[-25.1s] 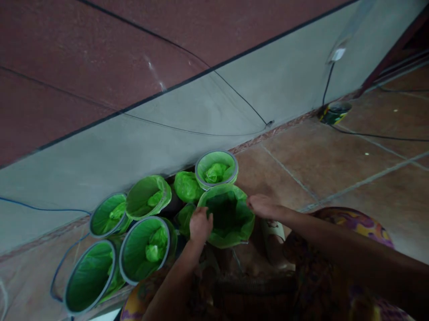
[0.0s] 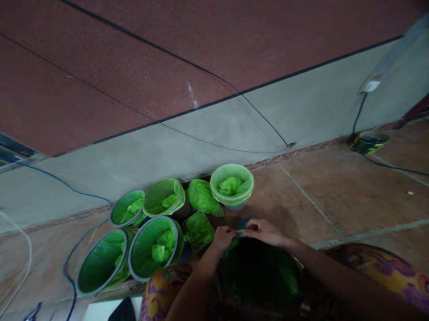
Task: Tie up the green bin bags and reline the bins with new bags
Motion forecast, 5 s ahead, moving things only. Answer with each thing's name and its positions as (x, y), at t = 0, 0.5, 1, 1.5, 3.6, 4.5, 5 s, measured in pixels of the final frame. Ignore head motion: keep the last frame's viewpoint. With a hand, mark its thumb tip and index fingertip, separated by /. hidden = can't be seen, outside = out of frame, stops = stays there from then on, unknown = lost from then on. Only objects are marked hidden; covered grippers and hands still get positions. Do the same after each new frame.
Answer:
dark bin lined with a green bag: (259, 270) (258, 262) (260, 260) (257, 260) (255, 268) stops
grey bin rim ring: (259, 268) (258, 261) (260, 259) (257, 259) (253, 266) stops

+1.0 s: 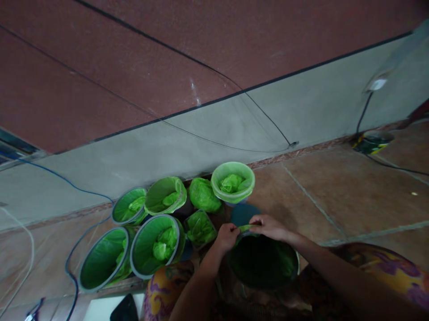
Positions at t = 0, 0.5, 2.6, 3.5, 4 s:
dark bin lined with a green bag: (262, 259) (259, 259) (257, 266) stops
grey bin rim ring: (262, 258) (259, 258) (255, 264) stops
right hand: (250, 229)/(250, 229) (253, 237)/(247, 229) unknown

